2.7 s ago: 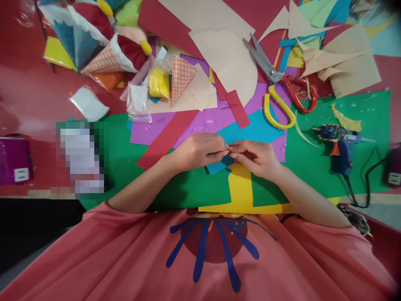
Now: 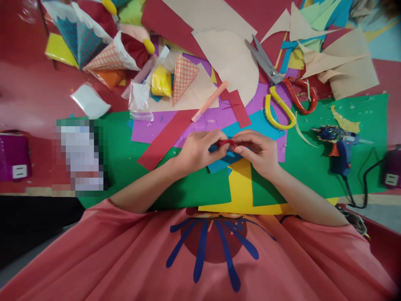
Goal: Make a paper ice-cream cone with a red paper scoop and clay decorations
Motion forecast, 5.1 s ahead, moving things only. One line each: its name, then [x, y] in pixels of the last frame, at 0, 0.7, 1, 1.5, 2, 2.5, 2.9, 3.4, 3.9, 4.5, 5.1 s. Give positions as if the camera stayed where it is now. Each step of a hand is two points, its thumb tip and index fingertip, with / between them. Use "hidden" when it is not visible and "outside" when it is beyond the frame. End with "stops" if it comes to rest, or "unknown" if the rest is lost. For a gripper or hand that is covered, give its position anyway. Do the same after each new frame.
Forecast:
red folded paper scoop: [228, 145] [236, 145] [238, 146] [232, 145] [231, 143] [231, 146] [231, 145] [233, 137] [230, 141] [225, 143] [232, 138]
left hand: [230, 142]/[224, 145] [237, 158]/[234, 147] [240, 160]/[233, 145] [237, 152]/[233, 144] [237, 149]/[231, 143] [238, 151]/[227, 148] [236, 151]/[227, 147] [231, 144]/[231, 138] [223, 139]/[224, 141] [232, 139]/[233, 138] [235, 141]/[240, 131]
right hand: [233, 149]/[230, 147] [242, 140]/[236, 143] [240, 143]/[234, 145] [237, 145]/[236, 151] [237, 144]/[232, 149] [235, 148]/[231, 153] [234, 146]/[230, 149] [237, 140]/[237, 132] [232, 149]/[232, 150] [230, 155]/[228, 157] [237, 139]/[240, 142]

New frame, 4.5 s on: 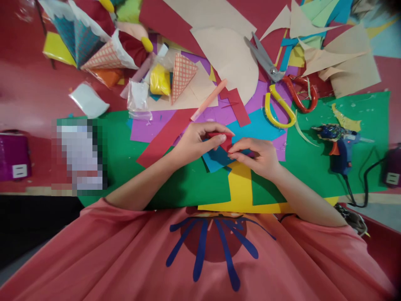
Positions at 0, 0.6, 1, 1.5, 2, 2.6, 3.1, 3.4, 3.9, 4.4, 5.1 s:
red folded paper scoop: [224, 142] [231, 137] [229, 139] [229, 142] [235, 144] [231, 137] [232, 145] [232, 148] [231, 145] [227, 148] [230, 139]
left hand: [231, 138]/[232, 137] [235, 140]/[239, 130] [230, 145]/[238, 134] [228, 146]/[235, 140] [226, 148]/[233, 148] [232, 135]/[232, 132] [233, 141]/[229, 141] [230, 141]/[229, 145] [231, 138]/[223, 144] [234, 137]/[224, 139] [235, 148]/[235, 133]
right hand: [229, 154]/[227, 156] [236, 138]/[239, 141] [237, 135]/[240, 140] [236, 141]/[239, 148] [232, 141]/[238, 146] [235, 140]/[236, 130] [230, 140]/[235, 142] [229, 142]/[234, 146] [230, 142]/[230, 139] [227, 144]/[230, 143] [232, 143]/[229, 135]

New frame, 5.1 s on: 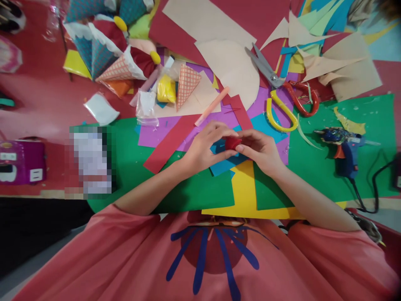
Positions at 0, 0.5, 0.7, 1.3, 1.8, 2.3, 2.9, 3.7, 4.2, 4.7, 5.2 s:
red folded paper scoop: [232, 144] [237, 149] [236, 155] [239, 145] [237, 151] [237, 153] [234, 150] [238, 153] [237, 153] [237, 154] [234, 152]
left hand: [238, 152]/[237, 137] [233, 144]/[231, 143] [238, 146]/[232, 146] [237, 155]/[229, 147] [234, 153]/[233, 144] [230, 146]/[231, 147] [230, 145]/[230, 145] [231, 147]/[231, 150] [231, 149]/[229, 151] [230, 148]/[229, 151] [239, 156]/[231, 147]
right hand: [235, 148]/[232, 139] [241, 140]/[236, 145] [240, 144]/[236, 149] [247, 138]/[240, 142] [240, 148]/[234, 151] [242, 145]/[237, 151] [241, 145]/[238, 148] [239, 144]/[237, 150] stops

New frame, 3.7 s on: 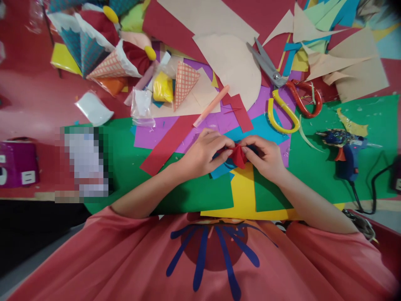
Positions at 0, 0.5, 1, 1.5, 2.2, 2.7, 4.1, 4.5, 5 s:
left hand: [231, 149]/[231, 152] [231, 151]/[229, 154] [230, 150]/[229, 153] [239, 159]/[231, 149] [232, 151]/[230, 152] [234, 151]/[231, 153] [229, 145]/[230, 148] [231, 145]/[232, 148] [238, 160]/[231, 149]
right hand: [240, 147]/[237, 152] [237, 147]/[236, 152] [237, 147]/[236, 152] [238, 150]/[235, 154] [239, 150]/[238, 154] [236, 154]/[236, 159] [239, 151]/[236, 151] [235, 152]/[235, 150] [240, 149]/[232, 149]

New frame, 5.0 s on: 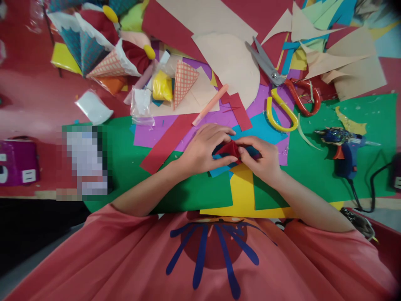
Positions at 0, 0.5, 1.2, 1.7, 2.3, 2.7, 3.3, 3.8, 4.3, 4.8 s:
red folded paper scoop: [231, 150] [229, 151] [235, 154] [234, 153] [232, 155] [234, 153] [232, 140] [229, 147] [232, 147] [233, 147]
left hand: [237, 158]/[229, 147] [234, 155]/[228, 148] [230, 147]/[228, 150] [232, 151]/[232, 153] [229, 146]/[231, 149] [230, 147]/[232, 150] [228, 143]/[231, 142] [216, 128]/[225, 129] [227, 145]/[232, 138] [229, 150]/[231, 139]
right hand: [239, 147]/[231, 147] [235, 151]/[229, 149] [241, 149]/[232, 150] [234, 151]/[235, 153] [232, 153]/[236, 150] [240, 148]/[235, 149] [239, 147]/[237, 142] [240, 145]/[236, 146] [237, 148]/[233, 149] [240, 145]/[232, 144]

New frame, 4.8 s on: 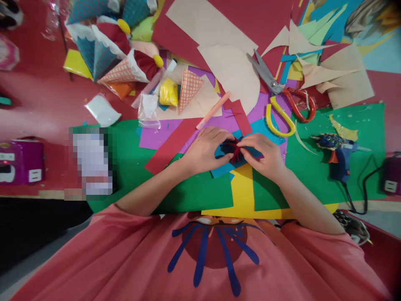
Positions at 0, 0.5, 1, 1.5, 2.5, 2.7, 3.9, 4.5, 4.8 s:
red folded paper scoop: [234, 150] [236, 147] [237, 147] [242, 142] [252, 115] stops
orange checkered paper cone: [189, 89] [189, 89] [204, 95] [217, 111] [223, 143] [224, 141] [225, 138] [221, 134] [222, 135]
blue hot glue gun: [339, 153] [339, 153] [339, 153] [339, 153] [339, 153] [339, 153] [377, 145] [285, 126] [277, 135]
left hand: [230, 153]/[232, 143] [202, 111]/[203, 93] [195, 104]/[196, 96] [215, 121]/[211, 111] [233, 151]/[230, 138] [229, 150]/[230, 134] [224, 151]/[226, 129] [227, 144]/[221, 124] [226, 146]/[221, 125]
right hand: [241, 149]/[233, 148] [245, 146]/[237, 144] [248, 143]/[242, 137] [249, 138]/[240, 135] [229, 157]/[218, 143] [230, 156]/[220, 141] [348, 152]/[355, 150] [262, 136]/[263, 137] [252, 143]/[254, 145]

